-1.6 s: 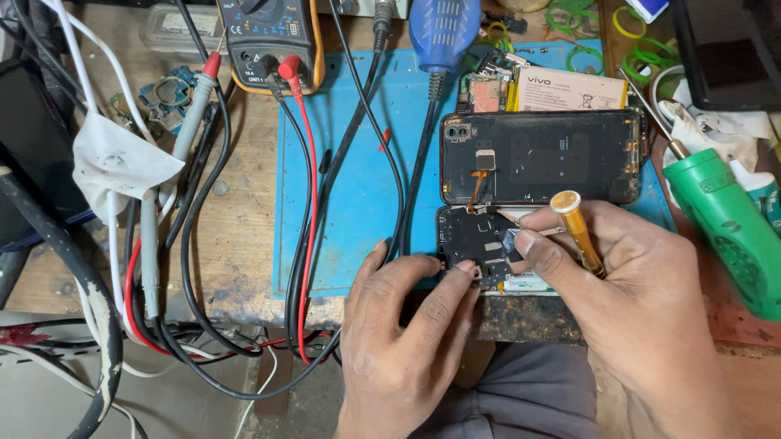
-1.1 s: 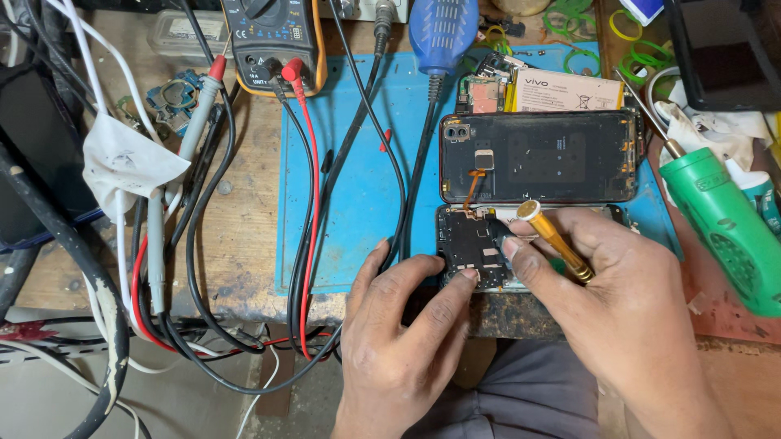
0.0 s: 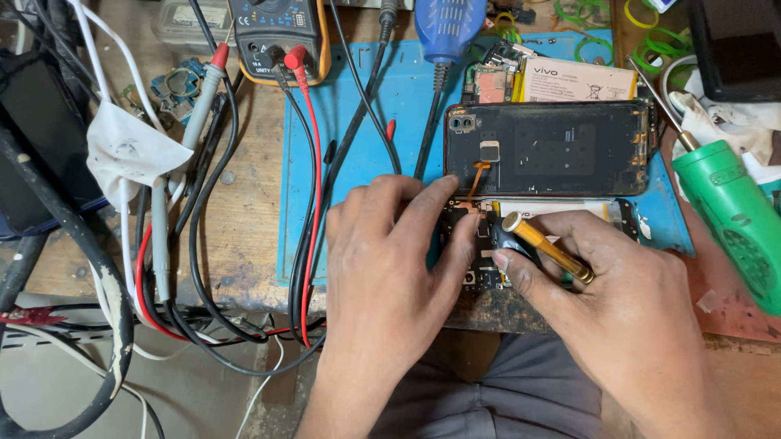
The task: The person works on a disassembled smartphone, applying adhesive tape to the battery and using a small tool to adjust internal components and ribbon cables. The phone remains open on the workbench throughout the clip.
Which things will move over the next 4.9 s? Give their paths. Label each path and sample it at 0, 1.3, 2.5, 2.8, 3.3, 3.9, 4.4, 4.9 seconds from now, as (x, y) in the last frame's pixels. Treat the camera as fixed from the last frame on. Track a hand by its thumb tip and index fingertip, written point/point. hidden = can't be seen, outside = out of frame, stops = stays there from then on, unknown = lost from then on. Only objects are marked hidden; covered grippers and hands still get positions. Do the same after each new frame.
gold precision screwdriver: (549, 250) (534, 163) (545, 151) (543, 143) (560, 142) (596, 128) (609, 99) (613, 172)
left hand: (466, 231)/(444, 184) (457, 210)/(454, 188) (468, 207)/(447, 184) stops
right hand: (509, 260)/(536, 227) (513, 193)/(572, 124) (507, 189)/(593, 122) (511, 187)/(595, 111) (532, 175)/(629, 101) (548, 154)/(612, 107) (600, 109)/(619, 62) (562, 182)/(577, 165)

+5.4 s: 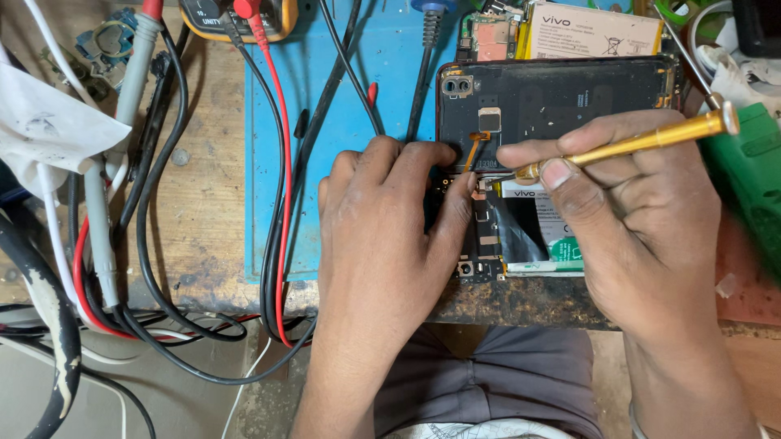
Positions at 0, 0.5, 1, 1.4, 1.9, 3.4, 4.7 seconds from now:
gold precision screwdriver: (622, 148) (619, 149) (632, 146) (622, 151) (622, 151) (626, 126) (576, 169)
right hand: (555, 165)/(579, 138) (555, 166)/(579, 140) (561, 163)/(584, 137) (552, 169)/(577, 141) (552, 170)/(576, 144) (565, 175)/(612, 149) (552, 187)/(580, 163)

